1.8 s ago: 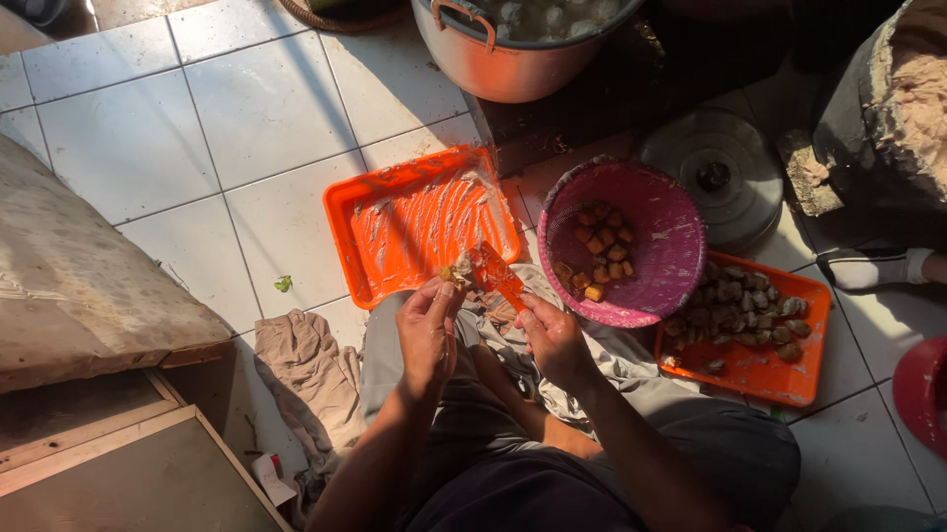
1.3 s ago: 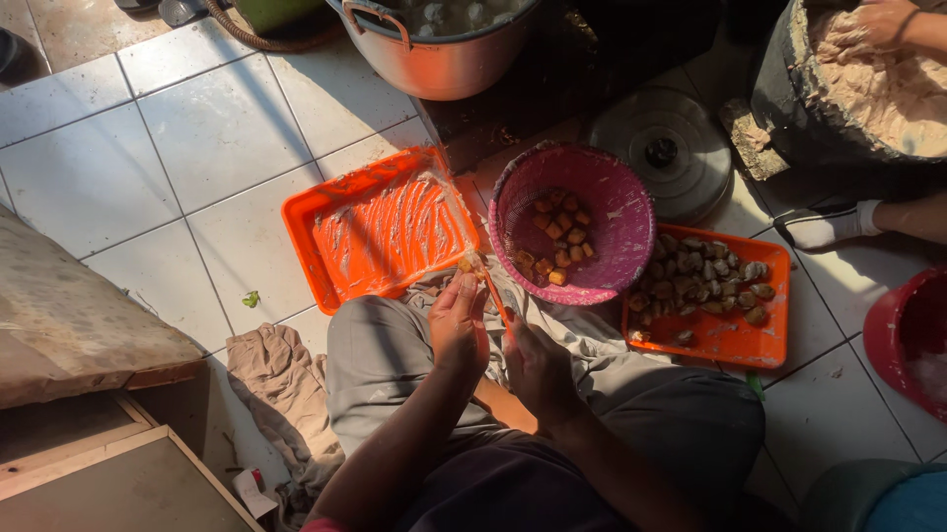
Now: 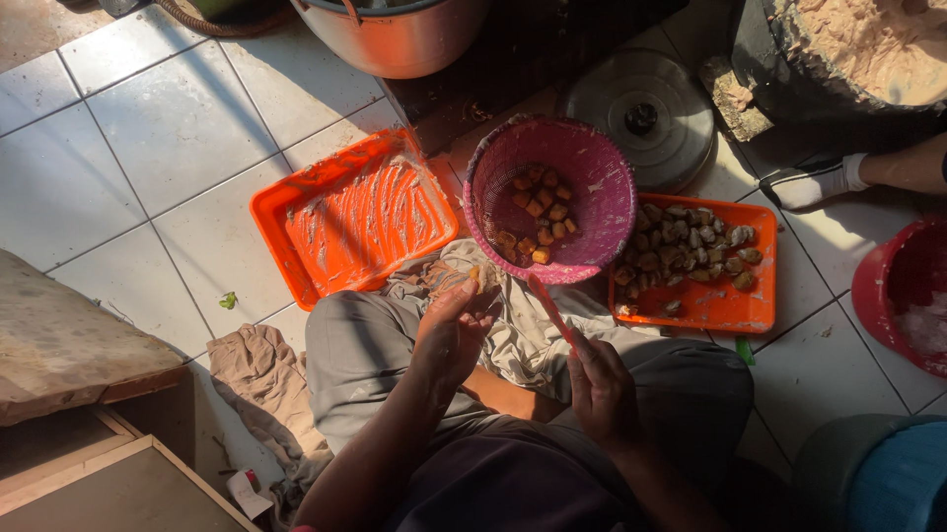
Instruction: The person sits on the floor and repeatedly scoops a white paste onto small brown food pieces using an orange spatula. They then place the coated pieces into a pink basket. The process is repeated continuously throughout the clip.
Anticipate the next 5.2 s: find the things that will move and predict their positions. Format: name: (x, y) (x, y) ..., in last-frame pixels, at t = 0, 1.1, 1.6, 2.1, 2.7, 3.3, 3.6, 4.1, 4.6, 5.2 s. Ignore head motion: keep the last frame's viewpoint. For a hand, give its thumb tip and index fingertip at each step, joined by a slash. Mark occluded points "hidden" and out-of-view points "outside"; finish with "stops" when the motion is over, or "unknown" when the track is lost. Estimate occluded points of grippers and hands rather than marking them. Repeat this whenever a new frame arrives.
orange spatula: (550, 309) (558, 320) (537, 317) (559, 321) (570, 337) (580, 295) (633, 270) (726, 277) (817, 281) (640, 254)
small brown tofu piece: (479, 276) (504, 294) (505, 301) (502, 308) (510, 297) (549, 326) (606, 306) (697, 293) stops
left hand: (468, 286)/(481, 286) (508, 301)/(512, 279) (513, 310)/(513, 288) (513, 311)/(515, 294) (510, 310)/(512, 292) (546, 335)/(552, 320) (563, 331)/(569, 293) (448, 328)/(448, 305) (454, 251)/(449, 229) (508, 196)/(512, 180)
right hand: (571, 357)/(570, 328) (567, 372)/(553, 364) (556, 369)/(556, 335) (611, 358)/(586, 330) (593, 373)/(590, 346) (557, 343)/(570, 306) (610, 315)/(616, 289) (695, 301)/(726, 286) (755, 296)/(779, 292) (606, 283)/(622, 269)

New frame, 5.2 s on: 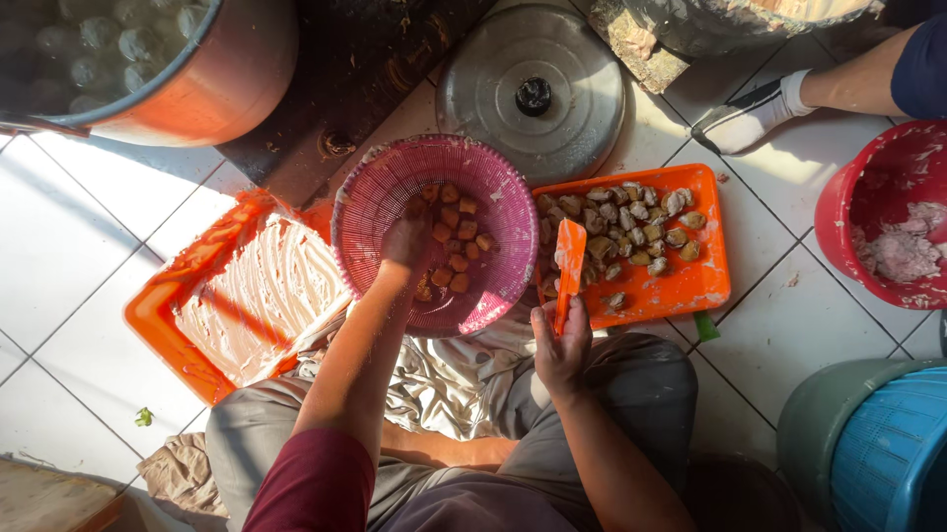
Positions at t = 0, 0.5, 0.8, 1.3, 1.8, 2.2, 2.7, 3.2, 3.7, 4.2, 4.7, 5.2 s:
orange spatula: (567, 270) (472, 284) (358, 330) (278, 364) (283, 336) (307, 242) (299, 291) (285, 345) (316, 367) (391, 368) (447, 392) (463, 393)
small brown tofu piece: hidden (417, 329) (359, 385) (290, 410) (272, 397) (200, 458) (201, 487) (148, 477) (257, 390) (357, 358) (365, 369) (402, 411)
left hand: (423, 227)/(423, 207) (426, 344)/(410, 315) (368, 405)/(352, 380) (296, 429)/(290, 418) (248, 423)/(258, 405) (188, 482)/(196, 466) (187, 511)/(192, 492) (137, 502)/(137, 496) (248, 409)/(256, 396) (355, 379)/(368, 362) (351, 390)/(366, 379) (376, 419)/(405, 407)
right hand: (537, 313)/(552, 289) (467, 342)/(476, 331) (369, 382)/(378, 359) (297, 406)/(292, 378) (298, 368)/(293, 349) (326, 275)/(323, 252) (327, 292)/(311, 280) (309, 328)/(296, 328) (349, 407)/(347, 385) (423, 413)/(414, 374) (490, 450)/(479, 406) (500, 414)/(473, 386)

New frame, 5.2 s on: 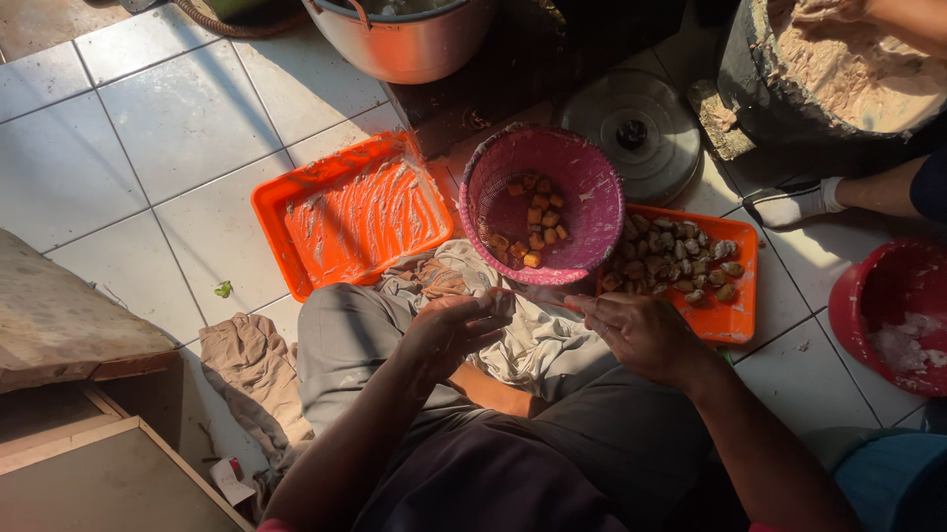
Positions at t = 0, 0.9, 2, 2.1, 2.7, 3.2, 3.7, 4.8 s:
orange spatula: (559, 300) (551, 318) (642, 271) (703, 257) (744, 260) (636, 273) (521, 230) (440, 237)
small brown tofu piece: (500, 303) (497, 291) (612, 309) (670, 291) (680, 297) (687, 303) stops
small brown tofu piece: hidden hidden hidden hidden hidden hidden (500, 267) (421, 288)
left hand: (483, 298)/(500, 304) (487, 294)/(490, 284) (539, 324)/(540, 296) (528, 317)/(529, 297) (516, 217)/(522, 192) (527, 221)/(519, 216) (491, 260)/(511, 257) (407, 299)/(407, 288)
right hand: (588, 323)/(569, 296) (568, 368)/(561, 347) (618, 304)/(633, 286) (670, 282)/(691, 273) (703, 282)/(719, 274) (618, 298)/(622, 294) (510, 274)/(514, 257) (438, 290)/(441, 270)

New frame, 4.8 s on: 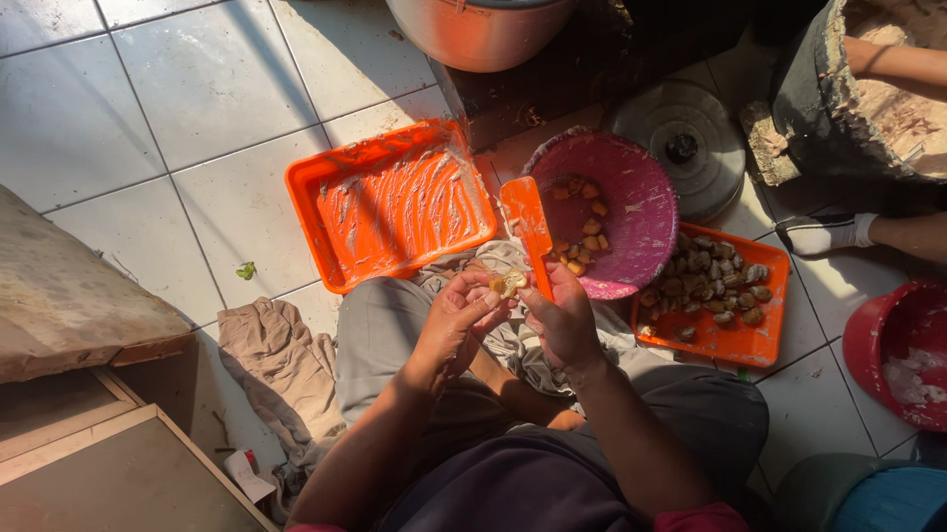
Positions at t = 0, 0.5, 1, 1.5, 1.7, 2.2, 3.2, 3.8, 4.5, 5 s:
orange spatula: (531, 233) (479, 193) (458, 172) (415, 247) (415, 236) (526, 276) (561, 295) (598, 303) (564, 329) (510, 254)
small brown tofu piece: (506, 284) (427, 282) (370, 294) (330, 285) (338, 275) (487, 261) (548, 274) (547, 313) (526, 296) (436, 280)
left hand: (492, 294)/(491, 282) (423, 298)/(424, 291) (362, 303)/(364, 300) (311, 298)/(322, 290) (320, 286)/(331, 280) (475, 271)/(482, 262) (544, 286)/(547, 265) (536, 325)/(555, 297) (521, 294)/(541, 298) (425, 286)/(432, 270)
right hand: (524, 288)/(525, 266) (483, 230)/(481, 219) (472, 203)/(466, 181) (438, 236)/(424, 233) (447, 249)/(435, 245) (536, 311)/(537, 285) (574, 358)/(581, 319) (642, 335)/(629, 331) (614, 362)/(600, 335) (537, 300)/(534, 261)

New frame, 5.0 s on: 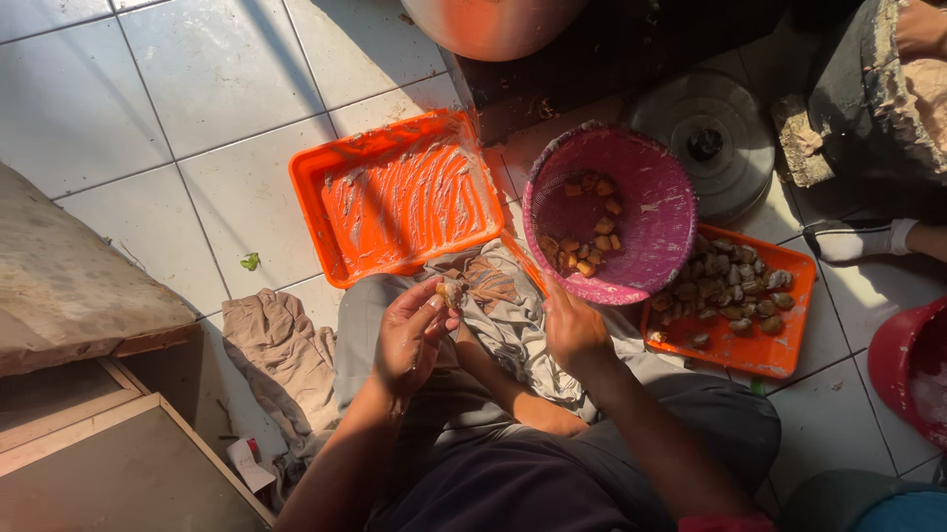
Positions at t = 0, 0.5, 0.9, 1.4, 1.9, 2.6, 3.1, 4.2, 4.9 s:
orange spatula: (524, 263) (475, 211) (435, 240) (486, 272) (572, 297) (594, 311) (665, 339) (646, 348) (648, 315)
small brown tofu piece: (447, 291) (403, 294) (380, 292) (418, 283) (525, 285) (567, 291) (578, 293) (587, 307) (605, 340)
left hand: (435, 297)/(443, 280) (394, 301)/(392, 282) (362, 301)/(372, 282) (409, 290)/(413, 280) (531, 295)/(537, 281) (579, 294)/(589, 282) (582, 299)/(598, 291) (585, 316)/(603, 305) (620, 356)/(629, 342)
right hand: (551, 311)/(549, 271) (483, 206)/(488, 208) (467, 230)/(455, 227) (523, 312)/(510, 303) (595, 343)/(587, 329) (613, 365)/(622, 338) (684, 390)/(682, 363) (685, 384)/(692, 369) (628, 361)/(632, 329)

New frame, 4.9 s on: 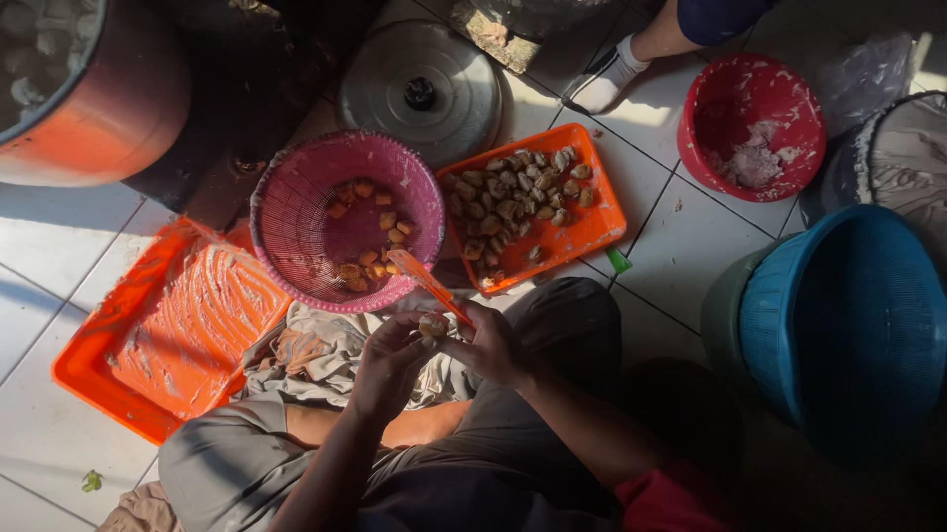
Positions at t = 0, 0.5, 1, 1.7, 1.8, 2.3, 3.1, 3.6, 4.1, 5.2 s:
orange spatula: (431, 287) (562, 165) (603, 122) (496, 218) (491, 222) (399, 248) (313, 332) (265, 348) (260, 274) (284, 280)
small brown tofu piece: (432, 325) (543, 205) (558, 209) (578, 213) stops
small brown tofu piece: hidden hidden hidden hidden hidden hidden (316, 365) (283, 387) (214, 433) (211, 448)
left hand: (427, 340)/(429, 321) (413, 348)/(423, 333) (272, 405)/(273, 382) (392, 260)/(394, 253) (393, 253)/(395, 245) (383, 323)/(397, 300) (318, 382)/(320, 375) (276, 405)/(276, 402) (213, 446)/(215, 440) (213, 462)/(212, 457)
right hand: (434, 340)/(432, 305) (545, 212)/(548, 202) (575, 148)/(587, 146) (481, 261)/(484, 243) (476, 266)/(482, 249) (414, 296)/(408, 289) (331, 365)/(330, 361) (289, 381)/(290, 377) (297, 301)/(280, 275) (305, 273)/(303, 269)

